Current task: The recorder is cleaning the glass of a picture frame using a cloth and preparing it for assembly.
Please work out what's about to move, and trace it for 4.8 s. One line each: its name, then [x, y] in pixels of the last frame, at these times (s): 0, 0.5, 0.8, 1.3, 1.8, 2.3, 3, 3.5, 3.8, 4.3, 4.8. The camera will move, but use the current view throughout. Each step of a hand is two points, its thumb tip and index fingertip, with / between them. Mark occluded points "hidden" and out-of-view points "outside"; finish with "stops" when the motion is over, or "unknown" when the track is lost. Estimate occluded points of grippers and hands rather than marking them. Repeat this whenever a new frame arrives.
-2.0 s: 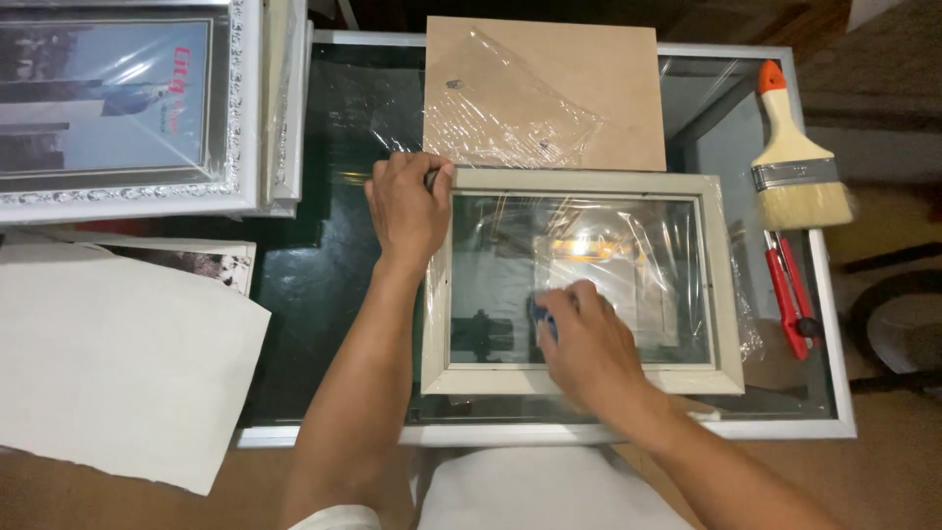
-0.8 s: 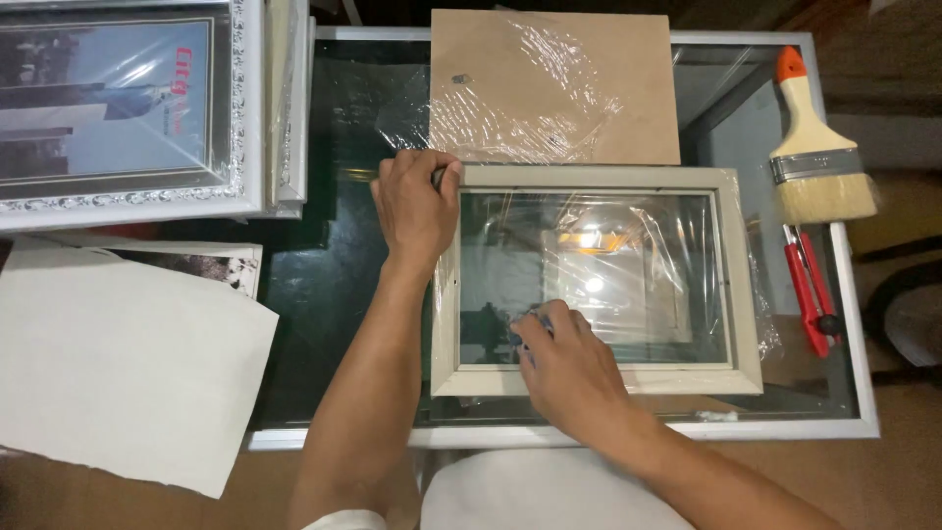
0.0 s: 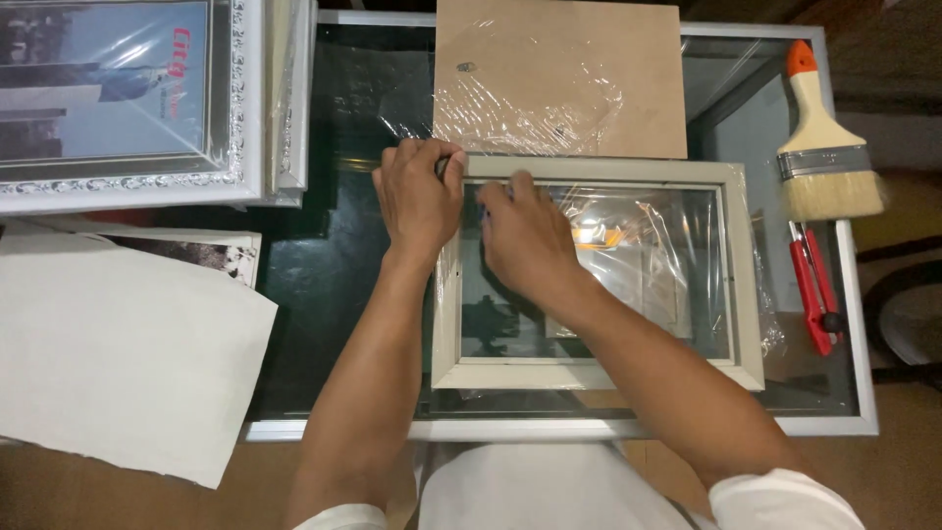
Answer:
small blue cloth: [489, 209] [480, 271] [476, 256] [491, 215] [527, 207] [554, 210] [590, 217] [615, 209] [637, 331] [662, 319] [682, 314]
right hand: [493, 221]/[488, 204] [481, 282]/[482, 270] [482, 265]/[478, 251] [494, 225]/[492, 210] [530, 214]/[528, 197] [555, 219]/[551, 200] [590, 228]/[591, 208] [614, 220]/[615, 201] [631, 340]/[629, 319] [657, 329]/[656, 309] [676, 326]/[679, 302]

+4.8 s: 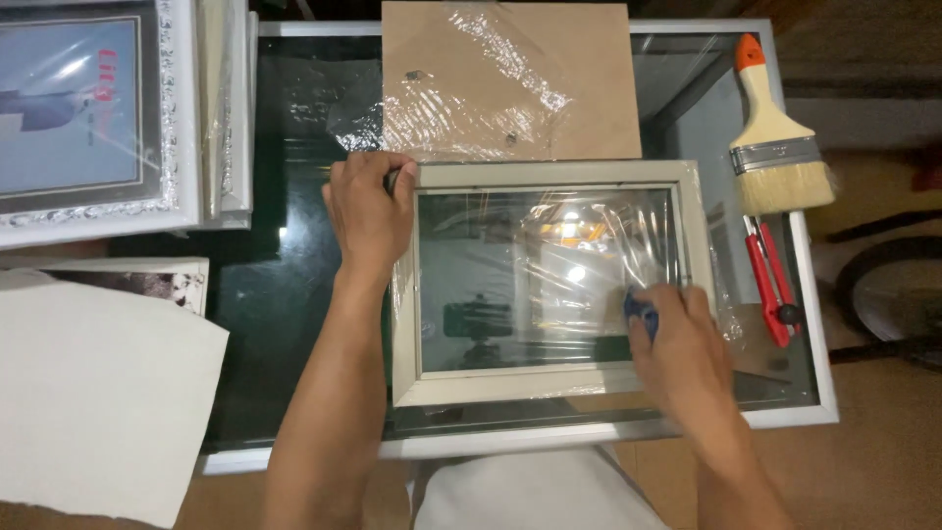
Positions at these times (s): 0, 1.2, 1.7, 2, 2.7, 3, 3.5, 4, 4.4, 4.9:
small blue cloth: [642, 314] [646, 330] [624, 322] [600, 214] [578, 295] [559, 231] [539, 263] [539, 305] [521, 318] [498, 283]
right hand: [636, 326]/[639, 302] [640, 340]/[647, 312] [616, 334]/[618, 311] [596, 226]/[598, 203] [576, 306]/[577, 286] [555, 242]/[559, 222] [534, 274]/[541, 254] [540, 313]/[533, 292] [524, 328]/[517, 309] [503, 295]/[501, 276]

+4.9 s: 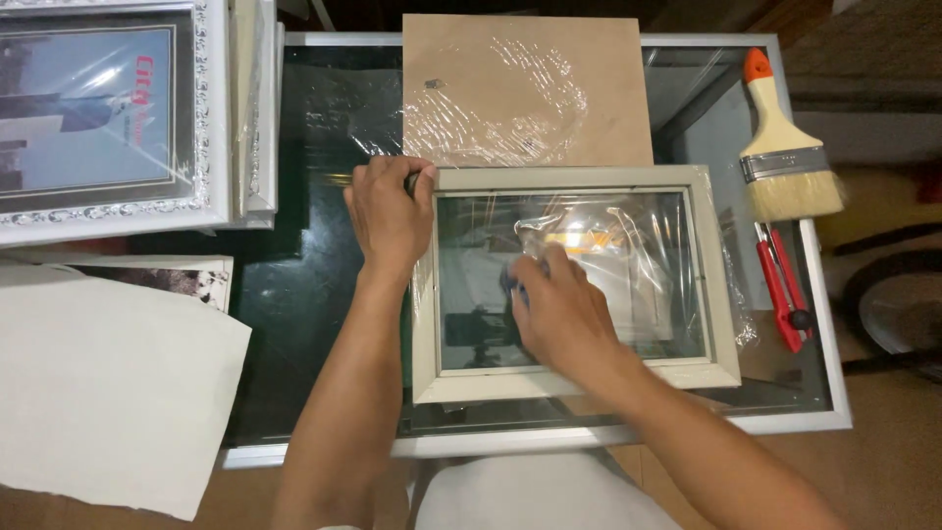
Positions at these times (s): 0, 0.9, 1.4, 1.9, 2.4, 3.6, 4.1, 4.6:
small blue cloth: [514, 284] [484, 232] [466, 291] [659, 211] [616, 207] [453, 266] [579, 263] [674, 313]
right hand: [518, 296]/[517, 278] [486, 239]/[481, 225] [466, 297]/[463, 280] [655, 219]/[660, 206] [613, 220]/[613, 202] [458, 268]/[458, 255] [576, 275]/[580, 255] [666, 325]/[672, 298]

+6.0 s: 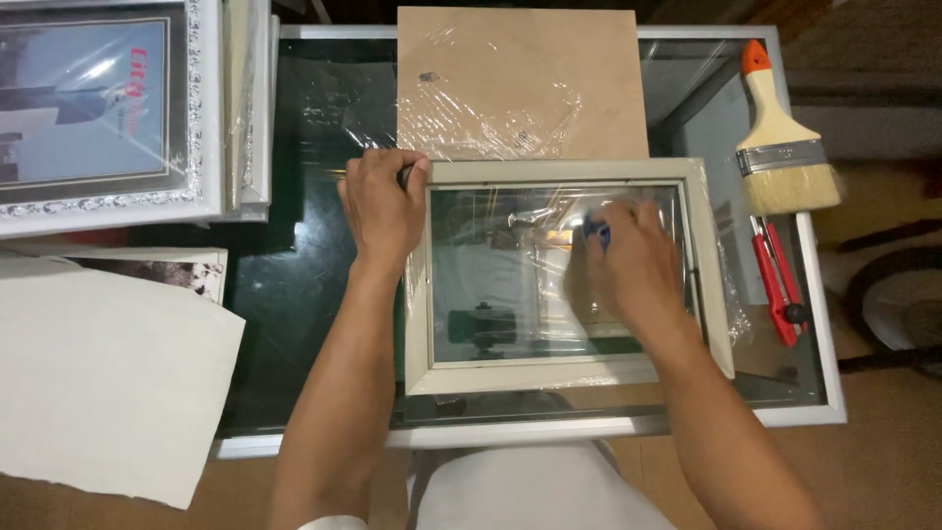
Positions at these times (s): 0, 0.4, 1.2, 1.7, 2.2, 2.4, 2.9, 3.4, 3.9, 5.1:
small blue cloth: [596, 231] [578, 222] [566, 314] [545, 270] [524, 227] [528, 323] [513, 317] [489, 289] [465, 247] [464, 298]
right hand: [594, 242]/[597, 224] [576, 232]/[582, 216] [564, 327]/[561, 306] [545, 283]/[544, 261] [523, 236]/[525, 218] [528, 341]/[526, 316] [517, 328]/[511, 313] [492, 300]/[487, 283] [467, 252]/[465, 235] [469, 314]/[462, 301]

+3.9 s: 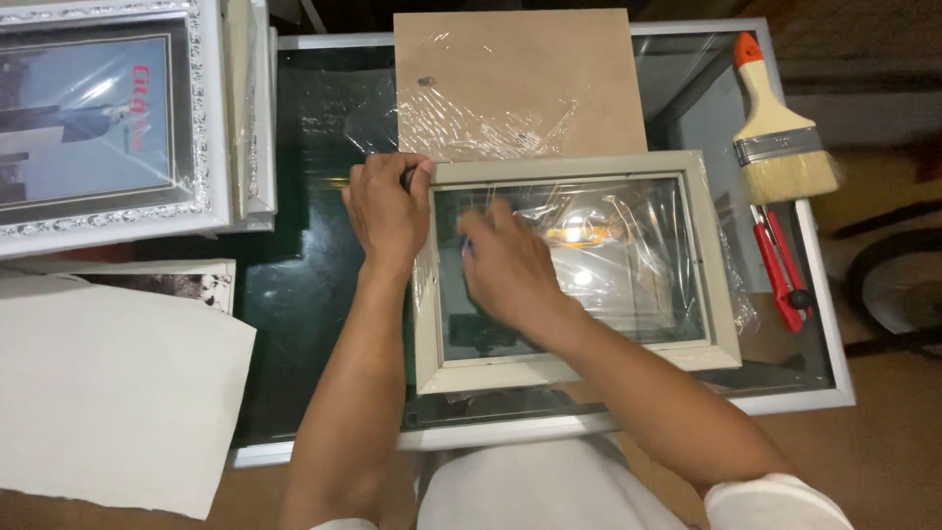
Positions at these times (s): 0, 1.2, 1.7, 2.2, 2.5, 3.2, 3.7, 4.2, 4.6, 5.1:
small blue cloth: [468, 247] [469, 298] [465, 281] [485, 255] [498, 246] [576, 203] [628, 210] [646, 225] [667, 285] [638, 247]
right hand: [470, 252]/[467, 236] [475, 314]/[468, 301] [468, 286]/[465, 277] [490, 268]/[485, 260] [501, 254]/[497, 241] [571, 213]/[575, 197] [621, 220]/[626, 201] [642, 235]/[643, 218] [662, 297]/[658, 281] [634, 256]/[634, 237]

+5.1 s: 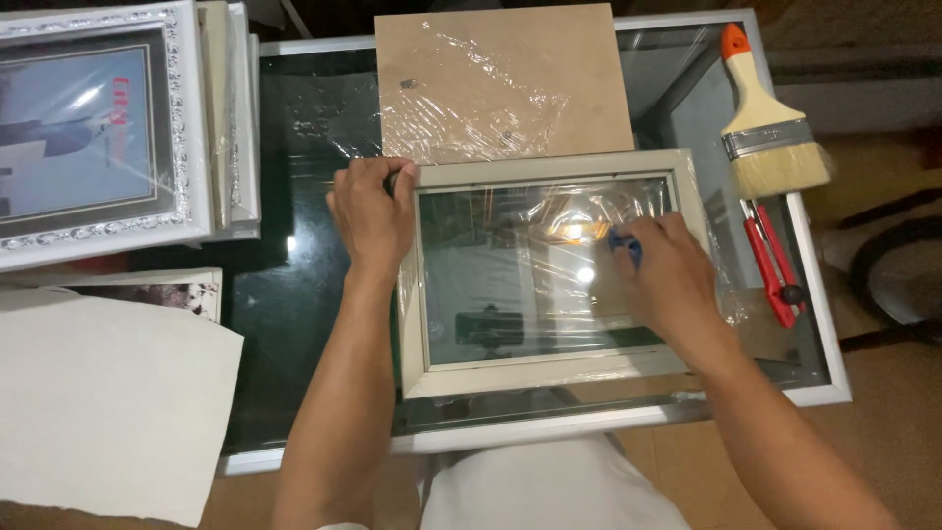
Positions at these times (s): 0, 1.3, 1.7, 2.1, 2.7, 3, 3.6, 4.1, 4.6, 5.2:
small blue cloth: [626, 246] [617, 218] [662, 278] [615, 261] [598, 262] [584, 253] [556, 267] [585, 319] [551, 322] [492, 310]
right hand: [622, 256]/[621, 236] [613, 226]/[610, 208] [660, 294]/[654, 275] [613, 275]/[609, 255] [597, 279]/[591, 258] [586, 270]/[579, 249] [557, 279]/[556, 260] [582, 329]/[583, 320] [550, 331]/[551, 322] [492, 319]/[489, 310]

